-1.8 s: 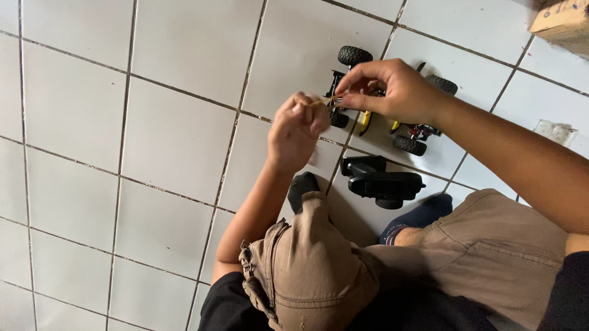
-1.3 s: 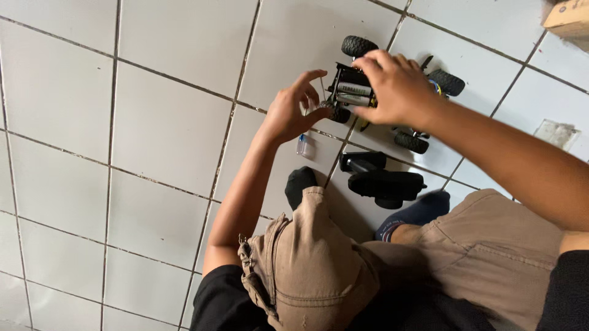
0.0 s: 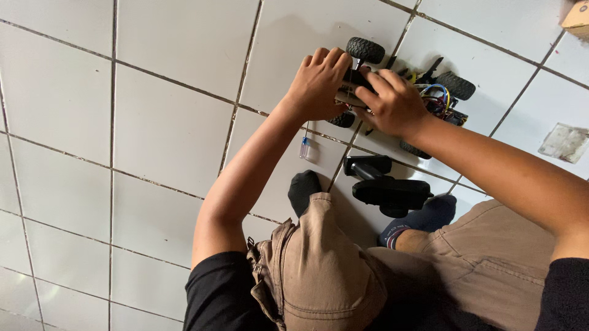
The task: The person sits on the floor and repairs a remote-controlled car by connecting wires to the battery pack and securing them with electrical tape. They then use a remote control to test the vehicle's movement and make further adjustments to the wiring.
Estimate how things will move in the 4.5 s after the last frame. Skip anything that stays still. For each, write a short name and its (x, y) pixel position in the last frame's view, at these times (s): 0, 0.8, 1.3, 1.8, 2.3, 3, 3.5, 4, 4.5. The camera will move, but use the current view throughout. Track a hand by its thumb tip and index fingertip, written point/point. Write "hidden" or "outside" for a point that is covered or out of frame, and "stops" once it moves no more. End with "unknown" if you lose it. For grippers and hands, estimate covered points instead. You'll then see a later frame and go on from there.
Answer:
remote-controlled car chassis: (399, 99) (399, 102) (398, 107) (404, 107) (394, 113) (391, 108) (398, 103) (399, 102) (404, 107)
yellow rubber band: hidden hidden hidden hidden hidden (317, 90) (322, 101) (334, 102) (342, 104)
left hand: (342, 106)/(347, 58) (338, 106)/(350, 59) (331, 114)/(344, 70) (331, 114)/(347, 68) (317, 110)/(332, 69) (306, 67)/(307, 84) (301, 71)/(302, 83) (327, 103)/(341, 82) (343, 118)/(350, 88)
right hand: (352, 107)/(360, 86) (347, 114)/(355, 74) (334, 107)/(344, 77) (341, 90)/(352, 70) (343, 92)/(349, 75) (335, 114)/(357, 81) (347, 131)/(368, 87) (347, 127)/(371, 88) (351, 120)/(363, 94)

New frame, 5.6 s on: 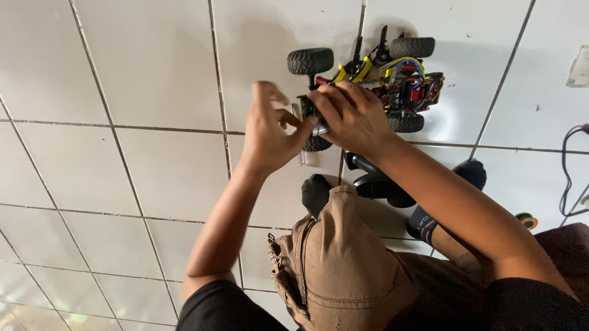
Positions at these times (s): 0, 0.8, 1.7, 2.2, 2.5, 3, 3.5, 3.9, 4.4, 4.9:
remote-controlled car chassis: (370, 99) (373, 98) (372, 97) (378, 94) (379, 95) (372, 96) (362, 98) (375, 96) (396, 81) (406, 80)
yellow rubber band: hidden (308, 127) (314, 125) hidden hidden hidden (312, 95) stops
left hand: (309, 122)/(283, 99) (317, 149)/(311, 138) (326, 158)/(323, 134) (309, 131)/(285, 87) (310, 126)/(299, 84) (309, 127)/(297, 86) (306, 127)/(294, 87) (312, 127)/(300, 84) (324, 117)/(316, 71) (315, 118)/(308, 71)
right hand: (318, 123)/(314, 94) (320, 124)/(310, 88) (316, 101)/(309, 81) (316, 94)/(312, 79) (318, 97)/(312, 81) (315, 99)/(310, 84) (388, 86)/(385, 32) (520, 125)/(539, 87) (485, 151)/(479, 138) (481, 126)/(477, 114)

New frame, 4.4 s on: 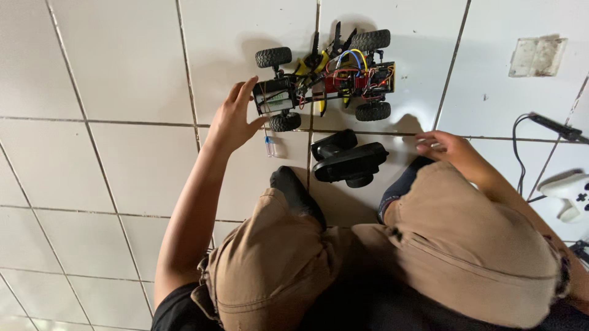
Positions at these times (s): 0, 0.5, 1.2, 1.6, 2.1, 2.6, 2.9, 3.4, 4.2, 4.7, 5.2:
left hand: (267, 119)/(254, 76) (254, 120)/(241, 77) (284, 156)/(283, 145) (274, 140)/(269, 123) (273, 113)/(263, 75) (274, 113)/(263, 75) (273, 112)/(262, 73) (300, 80)/(297, 69) (341, 62)/(335, 67) (341, 59)/(334, 64) (342, 57)/(334, 64)
right hand: (420, 150)/(418, 139) (414, 127)/(413, 115) (397, 102)/(385, 99) (392, 101)/(388, 102) (392, 97)/(392, 97) (394, 95)/(393, 97) (408, 90)/(405, 93) (355, 56)/(351, 50) (352, 55)/(352, 50) (351, 55)/(349, 50) (355, 57)/(355, 52)

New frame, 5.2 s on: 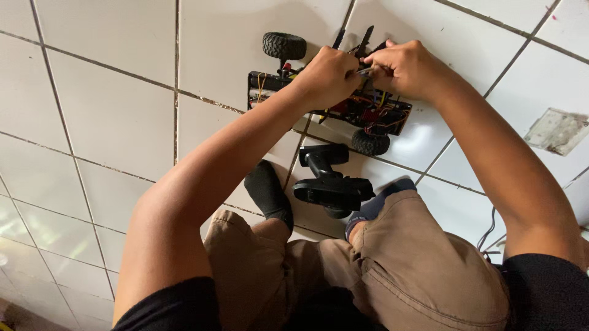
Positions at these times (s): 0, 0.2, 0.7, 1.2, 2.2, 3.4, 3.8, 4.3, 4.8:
left hand: (357, 75)/(346, 79) (355, 78)/(345, 79) (359, 76)/(346, 80) (359, 79)/(347, 81) (359, 76)/(345, 75) (351, 99)/(352, 95) (353, 98)/(353, 95) (357, 95)/(353, 93) (359, 95)/(351, 91)
right hand: (371, 77)/(373, 71) (372, 78)/(367, 66) (371, 79)/(374, 71) (369, 74)/(371, 66) (375, 67)/(374, 51) (370, 83)/(375, 77) (380, 98)/(376, 90) (384, 100)/(390, 93) (382, 92)/(378, 85)

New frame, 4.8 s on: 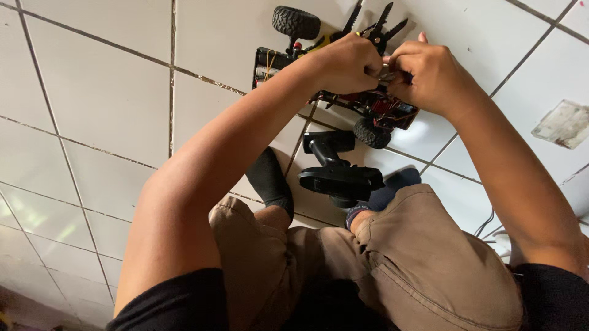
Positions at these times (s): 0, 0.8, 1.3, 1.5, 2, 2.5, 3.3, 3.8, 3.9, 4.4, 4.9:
right hand: (394, 80)/(391, 72) (395, 85)/(404, 79) (392, 79)/(404, 80) (391, 82)/(405, 83) (391, 83)/(405, 85) (400, 73)/(412, 83) (395, 64)/(394, 46) (394, 69)/(391, 64) stops

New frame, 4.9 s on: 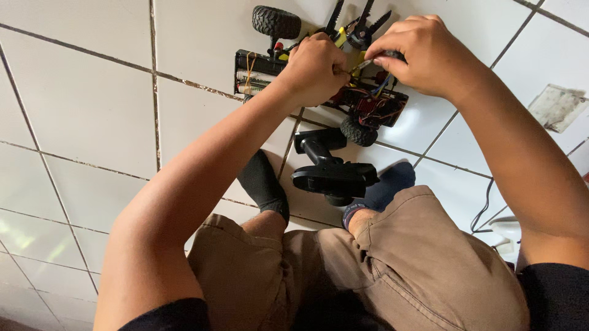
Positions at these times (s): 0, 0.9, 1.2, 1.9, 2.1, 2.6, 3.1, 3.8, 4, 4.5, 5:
left hand: (345, 79)/(341, 75) (344, 80)/(352, 76) (344, 78)/(347, 78) (350, 52)/(332, 49) (348, 53)/(339, 46) (350, 47)/(354, 35) (352, 53)/(354, 39) (351, 58)/(352, 50) (350, 55)/(352, 52) stops
right hand: (375, 64)/(373, 57) (373, 72)/(365, 65) (367, 74)/(364, 66) (384, 57)/(386, 45) (380, 50)/(387, 41) (387, 55)/(381, 40) (385, 51)/(379, 41) (381, 54)/(373, 46) (375, 58)/(374, 47) (375, 55)/(370, 44) (372, 57)/(371, 51)

